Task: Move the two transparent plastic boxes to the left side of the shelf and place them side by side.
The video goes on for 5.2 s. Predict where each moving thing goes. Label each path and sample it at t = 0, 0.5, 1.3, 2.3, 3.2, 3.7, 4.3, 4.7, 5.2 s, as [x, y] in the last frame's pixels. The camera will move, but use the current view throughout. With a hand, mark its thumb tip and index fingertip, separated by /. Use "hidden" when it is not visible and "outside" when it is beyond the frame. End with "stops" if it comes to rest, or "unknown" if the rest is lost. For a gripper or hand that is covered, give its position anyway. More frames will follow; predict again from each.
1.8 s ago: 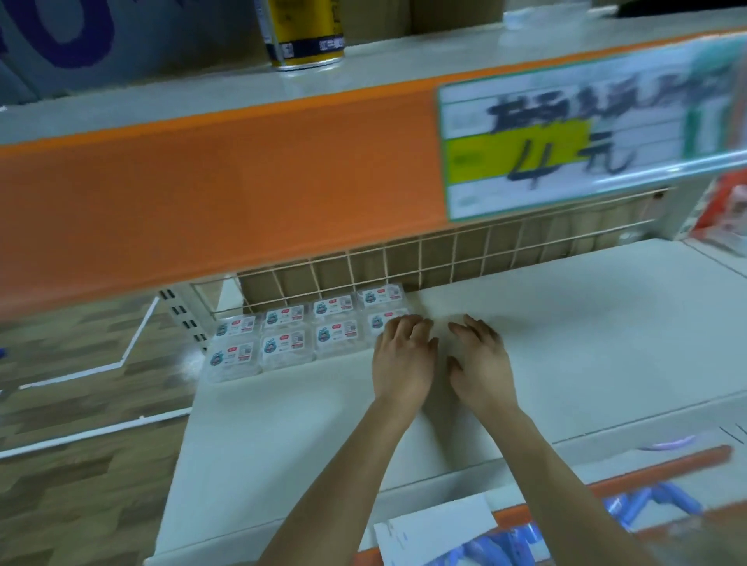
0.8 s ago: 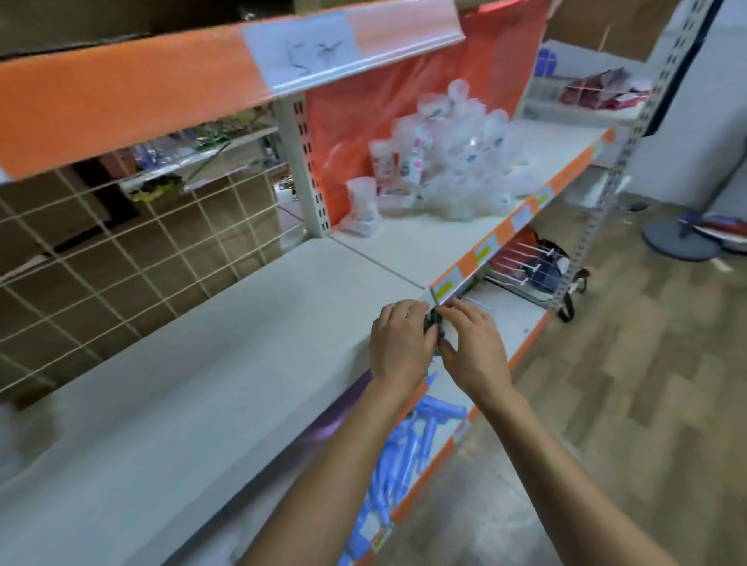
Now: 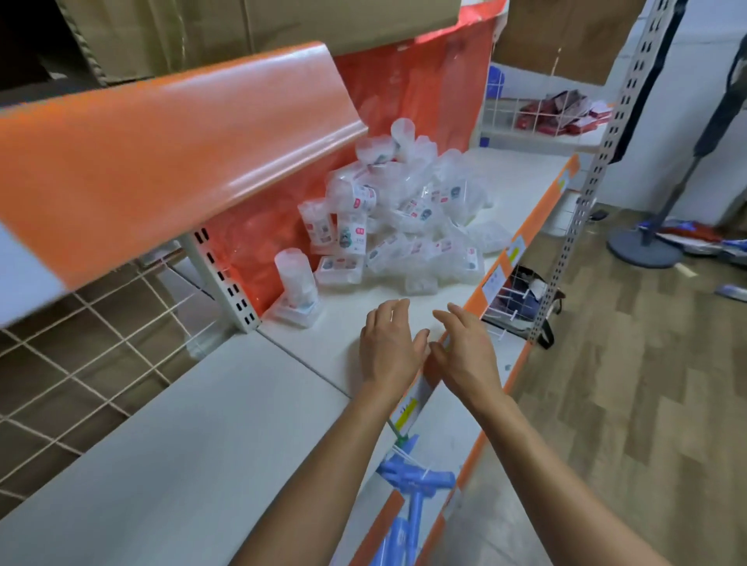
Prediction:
clear plastic box with label: hidden [418, 258] [424, 265] [286, 399] outside outside hidden hidden hidden
clear plastic box with label: hidden [444, 251] [455, 255] [334, 391] outside outside outside hidden outside
left hand: [423, 327]/[402, 300] [423, 282]/[406, 251] [444, 265]/[416, 270] [295, 405]/[258, 393] outside unknown
right hand: [438, 339]/[439, 309] [450, 272]/[463, 234] [455, 276]/[459, 237] [346, 408]/[318, 353] outside outside outside outside outside

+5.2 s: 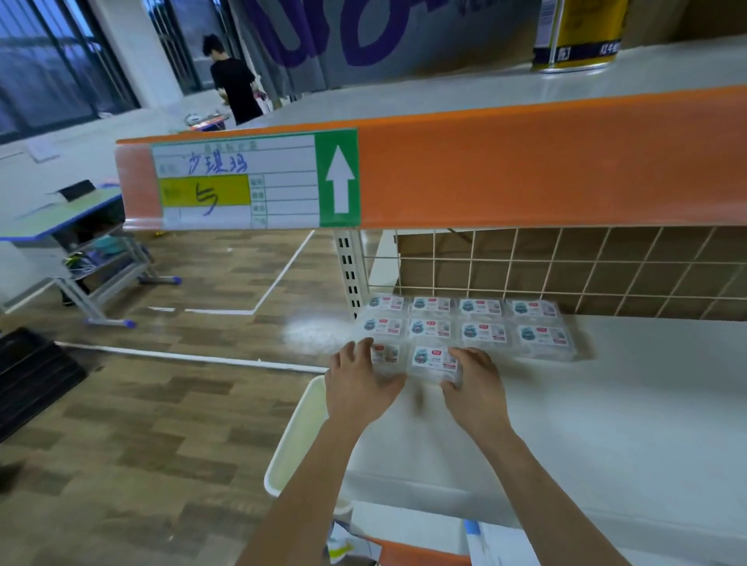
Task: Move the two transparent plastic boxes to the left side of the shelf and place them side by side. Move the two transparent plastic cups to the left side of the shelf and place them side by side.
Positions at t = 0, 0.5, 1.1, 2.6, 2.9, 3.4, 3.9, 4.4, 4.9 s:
left hand: [403, 371]/[369, 338] [404, 374]/[371, 334] [397, 372]/[368, 333] [440, 357]/[427, 334] [574, 386]/[554, 365] outside outside outside outside
right hand: [446, 378]/[451, 347] [445, 378]/[453, 347] [441, 379]/[452, 348] [471, 387]/[476, 357] [575, 413]/[576, 378] outside outside outside outside

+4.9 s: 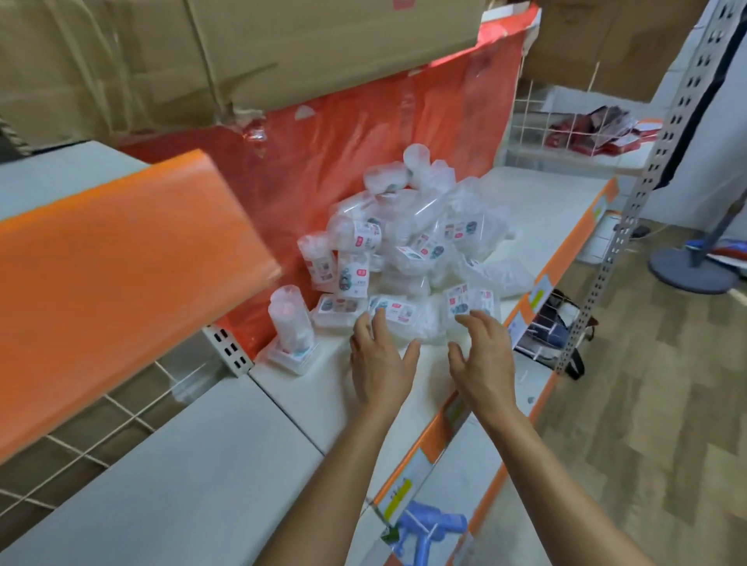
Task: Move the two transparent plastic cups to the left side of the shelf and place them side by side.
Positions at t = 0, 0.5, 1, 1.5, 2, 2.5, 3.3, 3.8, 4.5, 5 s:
clear plastic box with label: [398, 315] [402, 313] [411, 318] [401, 332] [371, 367] [297, 432] outside outside outside outside
clear plastic box with label: [463, 327] [463, 304] [461, 319] [453, 333] [403, 341] [329, 408] outside outside outside outside
left hand: [415, 340]/[379, 309] [434, 331]/[384, 306] [421, 336]/[388, 320] [417, 347]/[374, 327] [396, 377]/[355, 351] [331, 439]/[276, 418] outside outside outside outside
right hand: [455, 348]/[460, 320] [456, 304]/[466, 294] [440, 316]/[450, 304] [428, 346]/[448, 304] [386, 358]/[407, 313] [341, 437]/[334, 382] outside outside outside outside

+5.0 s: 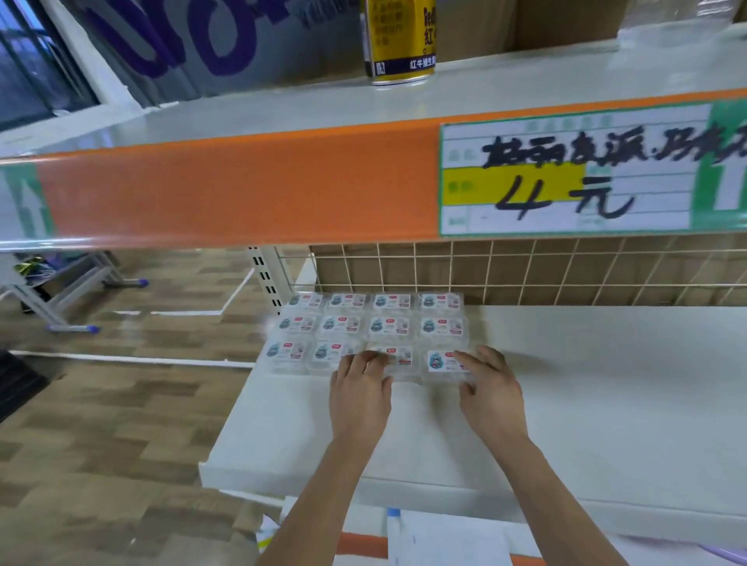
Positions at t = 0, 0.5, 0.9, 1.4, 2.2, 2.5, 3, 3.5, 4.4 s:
left hand: [388, 392]/[388, 367] [382, 389]/[381, 366] [380, 386]/[379, 366] [391, 390]/[387, 371] [393, 386]/[397, 375] [413, 377]/[419, 369] [629, 420]/[624, 417] outside outside
right hand: [468, 388]/[456, 355] [457, 390]/[448, 355] [446, 385]/[458, 358] [452, 387]/[458, 362] [464, 395]/[447, 374] [474, 406]/[462, 379] [656, 456]/[636, 422] outside outside

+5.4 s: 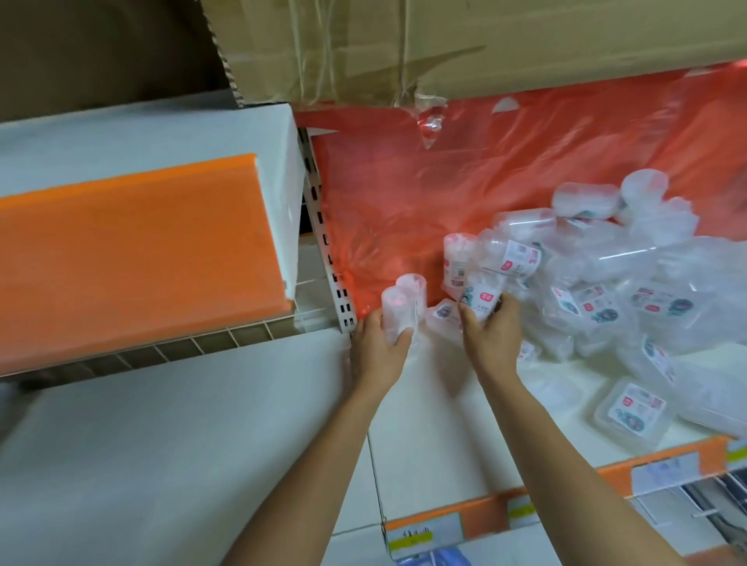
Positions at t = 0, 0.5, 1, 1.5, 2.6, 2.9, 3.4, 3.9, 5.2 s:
clear cylindrical plastic cup: [398, 314] [336, 331] [205, 382] [162, 391] [164, 356] [168, 350] [167, 351] [175, 352] [203, 343]
clear cylindrical plastic cup: [481, 294] [409, 314] [276, 365] [215, 394] [207, 379] [209, 378] [208, 378] [209, 377] [214, 367]
left hand: [409, 331]/[385, 314] [346, 345]/[328, 331] [232, 381]/[193, 361] [189, 404]/[154, 363] [185, 373]/[164, 363] [191, 370]/[167, 362] [185, 372]/[167, 361] [191, 371]/[173, 368] [198, 382]/[190, 359]
right hand: [459, 303]/[482, 297] [390, 336]/[412, 311] [264, 387]/[286, 357] [198, 416]/[230, 384] [196, 400]/[225, 375] [197, 399]/[226, 373] [198, 399]/[226, 373] [199, 399]/[224, 375] [201, 387]/[229, 364]

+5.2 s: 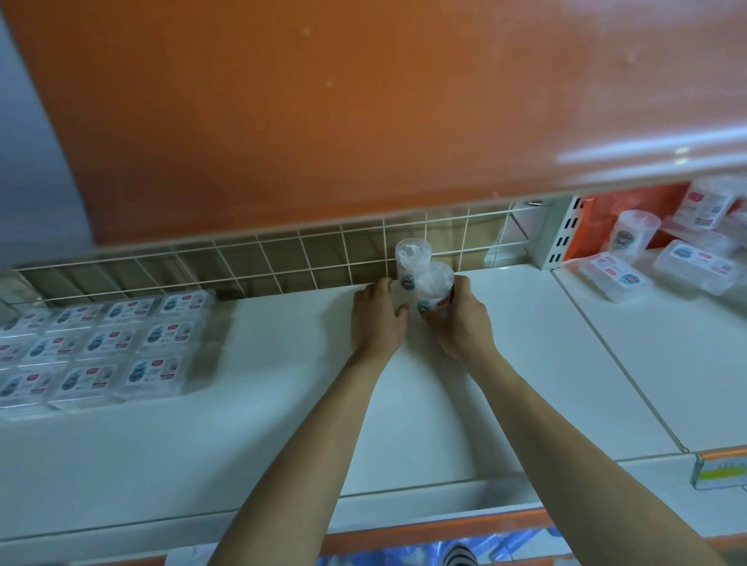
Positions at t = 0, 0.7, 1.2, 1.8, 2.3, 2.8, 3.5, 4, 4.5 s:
clear cylindrical plastic cup: [434, 288] [449, 261] [447, 260] stops
left hand: [402, 305]/[388, 281] [407, 305]/[392, 282] [409, 308]/[404, 291] [403, 308]/[402, 290] [416, 288]/[395, 272] [417, 287]/[393, 276] [411, 289]/[391, 274] stops
right hand: [423, 307]/[445, 287] [443, 280]/[459, 270] [443, 284]/[460, 270] [440, 283]/[459, 268] [443, 284]/[455, 270] [439, 286]/[453, 271] stops

